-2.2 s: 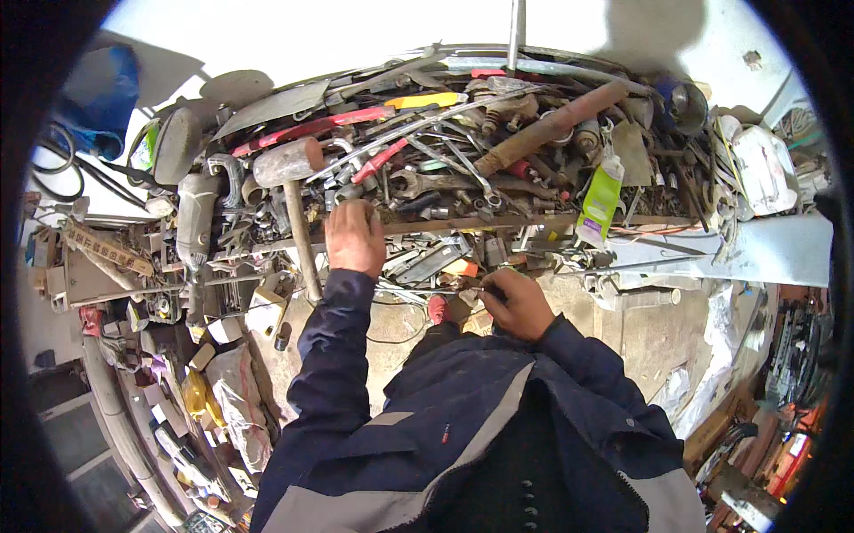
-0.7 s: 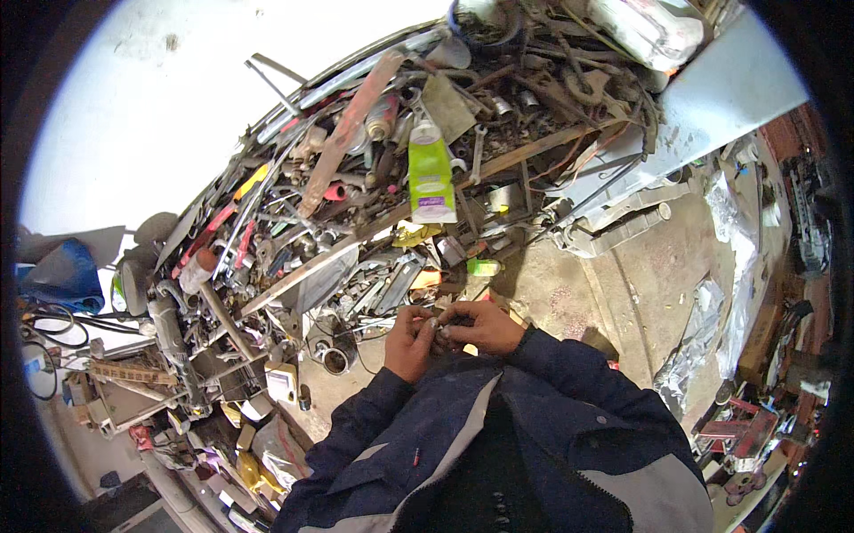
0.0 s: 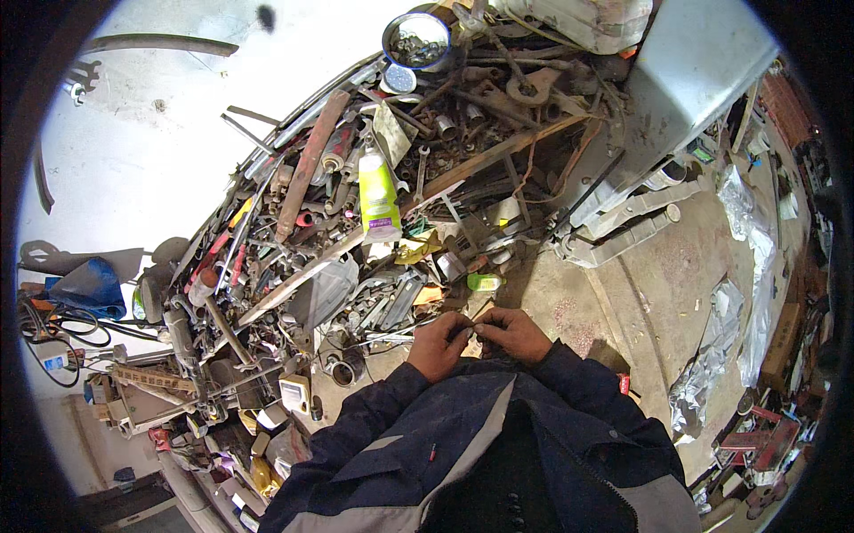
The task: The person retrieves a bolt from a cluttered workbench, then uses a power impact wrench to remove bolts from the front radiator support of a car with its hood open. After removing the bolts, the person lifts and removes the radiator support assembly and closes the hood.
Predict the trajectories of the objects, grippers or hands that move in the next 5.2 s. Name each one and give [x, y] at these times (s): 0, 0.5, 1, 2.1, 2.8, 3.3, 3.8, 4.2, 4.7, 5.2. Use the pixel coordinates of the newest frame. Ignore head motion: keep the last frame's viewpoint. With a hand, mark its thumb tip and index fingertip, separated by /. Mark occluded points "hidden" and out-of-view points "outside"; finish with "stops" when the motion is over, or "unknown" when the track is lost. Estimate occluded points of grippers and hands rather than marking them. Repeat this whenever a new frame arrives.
small metal bolt: [474, 326] [474, 331] [511, 338] [527, 343] [521, 342] [486, 306] [479, 310] [477, 307] [448, 293] [432, 294]
left hand: [467, 333]/[467, 325] [468, 337]/[465, 330] [421, 207]/[424, 188] [432, 179]/[438, 167] [432, 180]/[437, 163] [471, 308]/[480, 297] [463, 314]/[467, 304] [465, 314]/[467, 301] [437, 296]/[438, 293] [416, 291]/[424, 280]
right hand: [478, 330]/[475, 332] [482, 333]/[479, 332] [516, 339]/[511, 338] [534, 344]/[530, 339] [530, 337]/[521, 330] [501, 299]/[485, 313] [490, 308]/[481, 313] [490, 306]/[487, 311] [451, 299]/[458, 298] [438, 299]/[444, 293]

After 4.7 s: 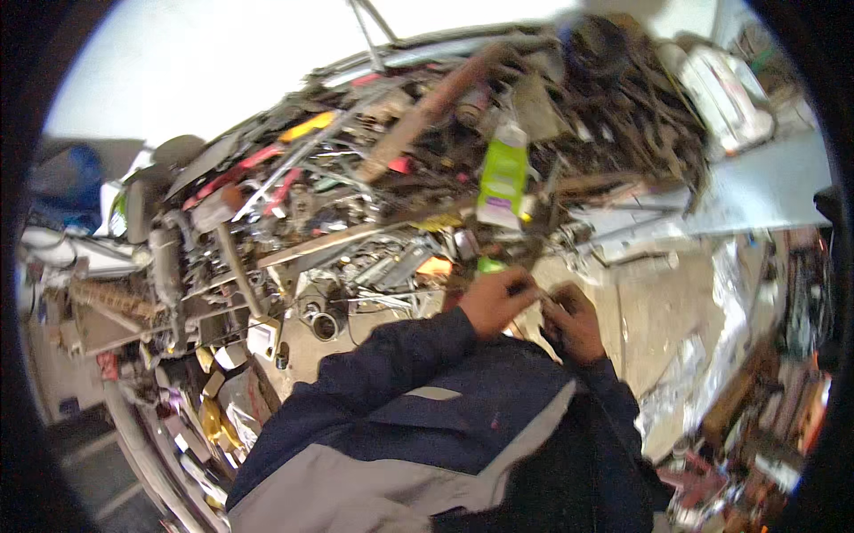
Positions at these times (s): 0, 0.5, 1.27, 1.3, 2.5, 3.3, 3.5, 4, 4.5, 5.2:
small metal bolt: [542, 294] [534, 293] [543, 296] [541, 295] [615, 337] hidden hidden hidden hidden hidden
left hand: [535, 296]/[528, 290] [523, 288]/[530, 278] [545, 282]/[557, 294] [544, 278]/[558, 292] [545, 155]/[547, 141] [676, 282]/[679, 274] [700, 288]/[703, 282] [733, 298]/[734, 294] [710, 279]/[704, 274] [765, 288]/[762, 284]
right hand: [544, 301]/[545, 301] [540, 300]/[540, 294] [549, 305]/[555, 293] [546, 305]/[552, 292] [616, 340]/[613, 338] [586, 424]/[584, 426] [565, 432]/[561, 435] [630, 391]/[626, 392] [704, 400]/[703, 400] [716, 385]/[714, 387]

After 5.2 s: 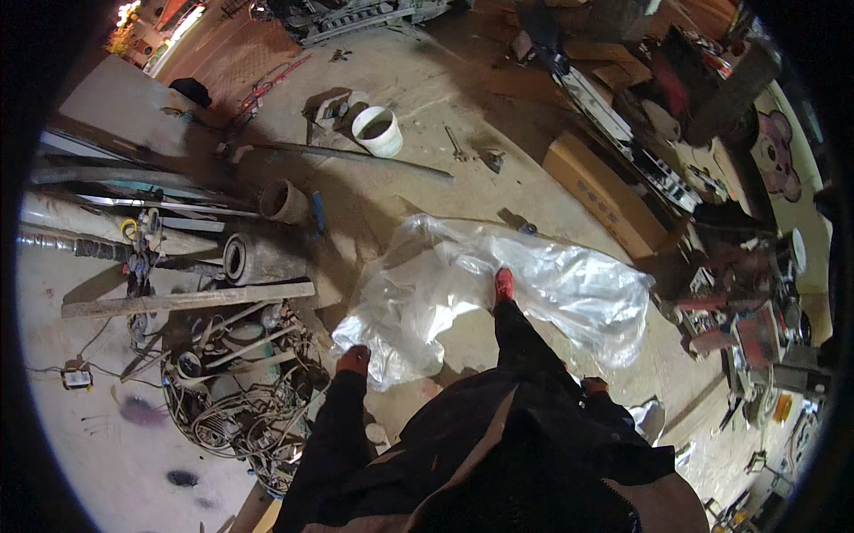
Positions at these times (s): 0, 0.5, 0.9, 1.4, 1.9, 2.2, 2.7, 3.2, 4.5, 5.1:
small metal bolt: hidden hidden hidden hidden hidden [366, 3] outside outside outside hidden
left hand: [369, 352]/[364, 350] [407, 341]/[405, 347] [377, 215]/[375, 225] [351, 149]/[343, 159] [346, 109]/[347, 119] [327, 84]/[322, 95] outside outside outside outside
right hand: [577, 387]/[580, 385] [580, 201]/[579, 203] [562, 206]/[566, 208] [492, 89]/[493, 93] [392, 10]/[394, 11] [364, 3]/[366, 5] outside outside outside outside

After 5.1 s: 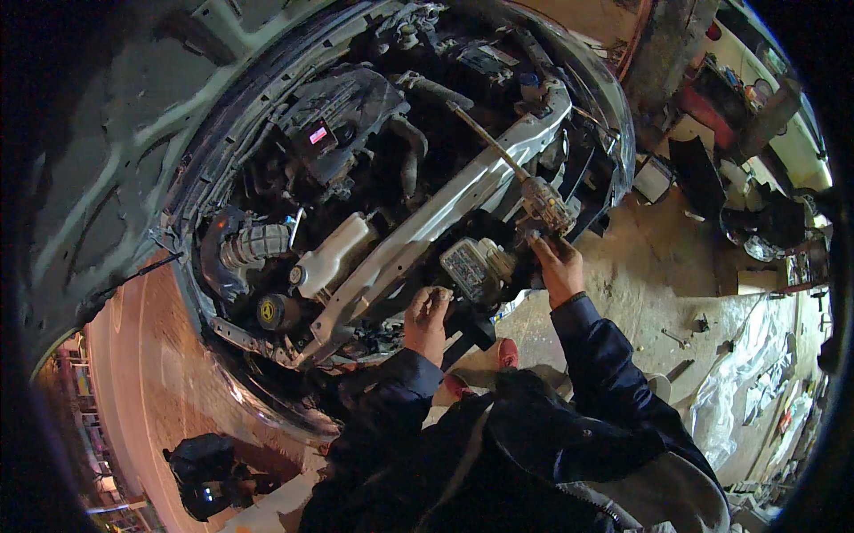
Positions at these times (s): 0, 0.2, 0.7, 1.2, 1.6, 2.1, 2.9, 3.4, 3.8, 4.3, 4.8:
gray motor assembly with linkage rod: [491, 263] [493, 260] [492, 232] [482, 191] [476, 187] [478, 188] [475, 197] stops
left hand: [442, 295]/[445, 296] [455, 288]/[455, 289] [464, 272]/[464, 260] [458, 238]/[459, 230] [440, 256]/[441, 255] [434, 276]/[432, 267] [436, 311]/[437, 304] [425, 277]/[422, 274] [429, 276]/[430, 273] [437, 278]/[440, 278] [439, 276]/[443, 265]
right hand: [534, 241]/[536, 234] [539, 233]/[533, 232] [526, 198]/[525, 195] [524, 166]/[521, 165] [517, 160]/[516, 162] [526, 165]/[519, 169] [462, 323]/[452, 304] [443, 277]/[445, 269] [443, 272]/[446, 266] stops

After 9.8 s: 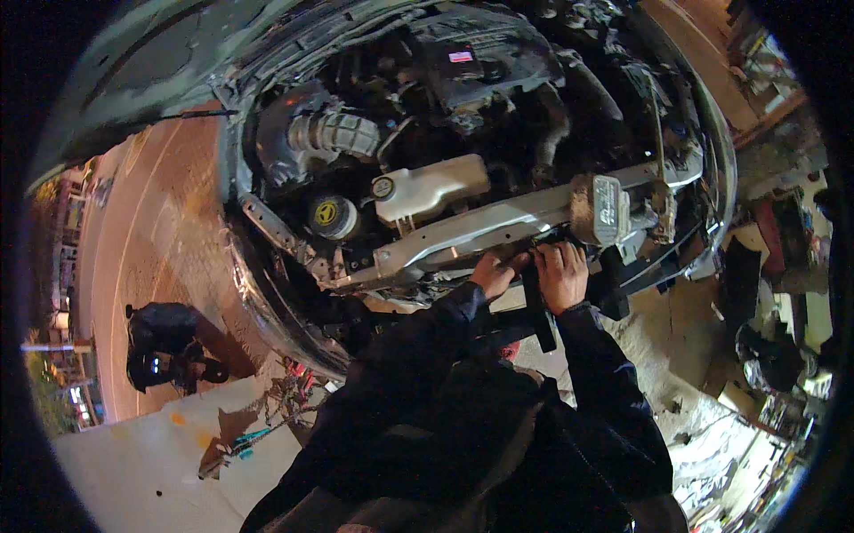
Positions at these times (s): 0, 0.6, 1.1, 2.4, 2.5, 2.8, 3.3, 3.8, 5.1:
gray motor assembly with linkage rod: [611, 209] [611, 209] [611, 209] [611, 209] [611, 209] [611, 209] [611, 209] [611, 209] [612, 359]
left hand: [523, 258]/[528, 248] [530, 257]/[534, 246] [529, 255]/[533, 247] [501, 236]/[495, 257] [500, 236]/[494, 258] [508, 248]/[504, 236] [517, 248]/[513, 247] [516, 241]/[512, 247] [501, 241]/[497, 230]
right hand: [536, 253]/[545, 248] [543, 256]/[544, 246] [542, 257]/[546, 248] [541, 275]/[549, 268] [539, 270]/[547, 263] [534, 257]/[539, 250] [535, 257]/[538, 251] [564, 256]/[574, 249] [656, 324]/[643, 306]

